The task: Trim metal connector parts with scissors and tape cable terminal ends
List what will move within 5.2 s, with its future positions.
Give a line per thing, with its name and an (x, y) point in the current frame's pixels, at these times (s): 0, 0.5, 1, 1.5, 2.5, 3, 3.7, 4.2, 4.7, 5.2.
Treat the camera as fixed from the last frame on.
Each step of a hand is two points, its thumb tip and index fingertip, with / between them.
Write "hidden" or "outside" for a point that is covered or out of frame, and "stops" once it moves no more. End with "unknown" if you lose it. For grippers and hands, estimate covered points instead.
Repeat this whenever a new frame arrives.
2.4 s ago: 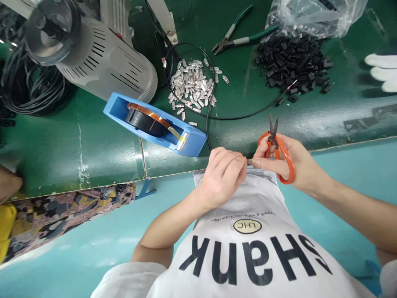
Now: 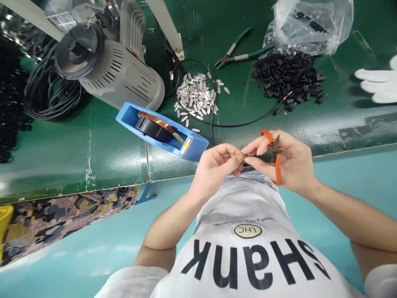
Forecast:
orange-handled scissors: (275, 151) (279, 141) (295, 155) (316, 161) (277, 154) (276, 157) (276, 151) stops
small piece of amber tape: (245, 156) (250, 151) (266, 161) (280, 169) (241, 161) (242, 166) (248, 161) (245, 161) (237, 161) (241, 156)
left hand: (245, 155)/(242, 160) (251, 172)/(250, 157) (243, 166)/(237, 174) (253, 172)/(257, 166) (242, 170)/(238, 171) (239, 166)/(240, 164) (241, 168)/(246, 161) (244, 168)/(245, 161) (233, 164)/(235, 160) (232, 162)/(235, 156)
right hand: (248, 162)/(259, 156) (253, 146)/(269, 146) (268, 170)/(281, 160) (285, 172)/(300, 169) (247, 171)/(266, 162) (242, 175)/(263, 168) (247, 168)/(261, 157) (248, 164)/(259, 157) (253, 163)/(260, 164) (257, 156)/(263, 159)

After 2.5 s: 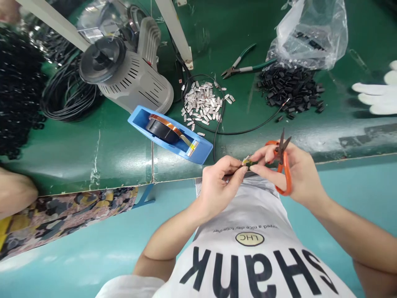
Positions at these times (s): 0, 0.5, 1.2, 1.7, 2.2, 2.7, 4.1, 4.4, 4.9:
orange-handled scissors: (280, 157) (280, 160) (279, 155) (278, 156) (280, 157) (279, 158) (269, 145) (256, 148) (253, 149)
small piece of amber tape: (247, 163) (247, 168) (253, 163) (251, 163) (243, 162) (246, 159) (242, 158) (241, 157) (239, 161)
left hand: (247, 172)/(244, 172) (244, 168)/(245, 166) (247, 170)/(252, 163) (249, 169)/(250, 163) (239, 166)/(241, 162) (238, 163)/(241, 158) (243, 157)/(241, 160) (240, 156)/(240, 158) (241, 159)/(242, 162)
right hand: (252, 172)/(271, 164) (247, 176)/(268, 169) (252, 169)/(266, 160) (253, 166)/(263, 160) (258, 164)/(265, 166) (262, 158)/(268, 162) (259, 155)/(272, 135) (263, 154)/(257, 138) (247, 161)/(239, 160)

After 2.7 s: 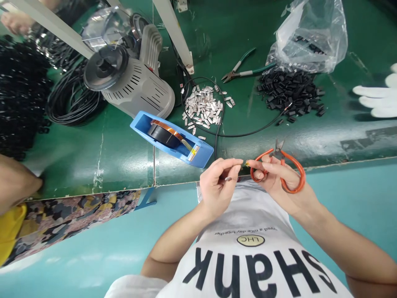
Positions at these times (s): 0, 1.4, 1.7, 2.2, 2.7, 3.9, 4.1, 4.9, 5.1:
orange-handled scissors: (279, 162) (269, 149) (256, 151) stops
black cable with metal connector ends: (217, 135) (218, 137) (216, 139) (218, 138) (221, 139) (205, 138) stops
small piece of amber tape: (247, 164) (242, 163) (241, 162) (239, 166) hidden hidden hidden hidden hidden
left hand: (238, 169)/(242, 163) (243, 162)/(242, 165) (241, 162)/(241, 164) (242, 165)/(243, 167) (242, 166)/(246, 168) (251, 177)/(256, 179) (251, 176)/(253, 178) (248, 182)/(249, 182) (247, 180)/(247, 181)
right hand: (262, 164)/(268, 168) (260, 160)/(272, 139) (264, 158)/(258, 142) (248, 166)/(240, 166) (273, 215)/(268, 215) unknown

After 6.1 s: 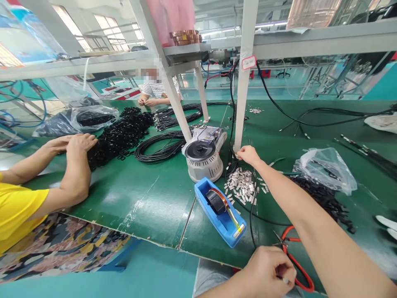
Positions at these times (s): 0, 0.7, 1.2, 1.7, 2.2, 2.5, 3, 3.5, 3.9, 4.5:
black cable with metal connector ends: (251, 214) (251, 213) (252, 214) (266, 217) (272, 222) (274, 224) stops
left hand: (291, 282)/(292, 282) (291, 280)/(293, 279) (298, 286)/(300, 274) (301, 263)/(300, 260) (301, 269)/(299, 266) (297, 266)/(299, 269) (302, 270)/(299, 271) (300, 271)/(300, 277) (302, 272)/(302, 276) (301, 269)/(299, 274)
right hand: (236, 154)/(238, 152) (235, 153)/(236, 152) (241, 159)/(241, 156) (313, 258)/(306, 257) (306, 261)/(304, 266) (304, 255)/(305, 264) (306, 263)/(305, 269) (304, 268)/(306, 272) (306, 267)/(305, 271) (304, 267)/(303, 268)

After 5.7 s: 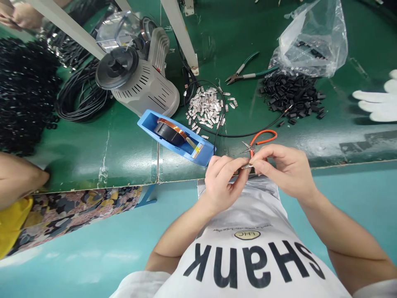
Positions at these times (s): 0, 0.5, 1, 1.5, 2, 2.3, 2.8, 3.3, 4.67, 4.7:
left hand: (247, 169)/(250, 164) (246, 173)/(251, 170) (250, 174)/(250, 173) (249, 169)/(251, 168) (254, 170)/(257, 168) (259, 166)/(259, 171) (259, 163)/(259, 167) (253, 160)/(255, 167) stops
right hand: (253, 164)/(254, 167) (251, 169)/(254, 170) (252, 168)/(254, 172) (253, 163)/(256, 168) (262, 164)/(262, 166) (265, 160)/(262, 163) (258, 159)/(258, 162) (248, 158)/(256, 159) (250, 156)/(253, 159) (250, 156)/(253, 160)

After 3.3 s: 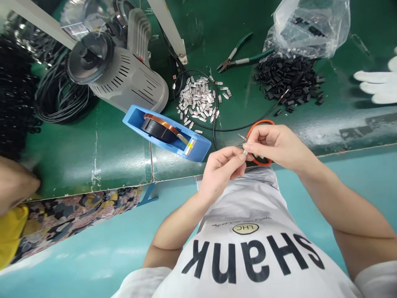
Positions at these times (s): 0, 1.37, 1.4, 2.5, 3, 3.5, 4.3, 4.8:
left hand: (248, 154)/(250, 162) (248, 153)/(248, 162) (248, 153)/(248, 162) (246, 152)/(250, 158) (246, 152)/(242, 166) (243, 149)/(248, 160) (246, 152)/(243, 166) (247, 154)/(241, 152)
right hand: (242, 152)/(252, 152) (244, 149)/(248, 153) (244, 149)/(248, 153) (244, 145)/(248, 151) (241, 148)/(246, 153) (242, 144)/(248, 151) (242, 147)/(247, 153) (245, 144)/(249, 148)

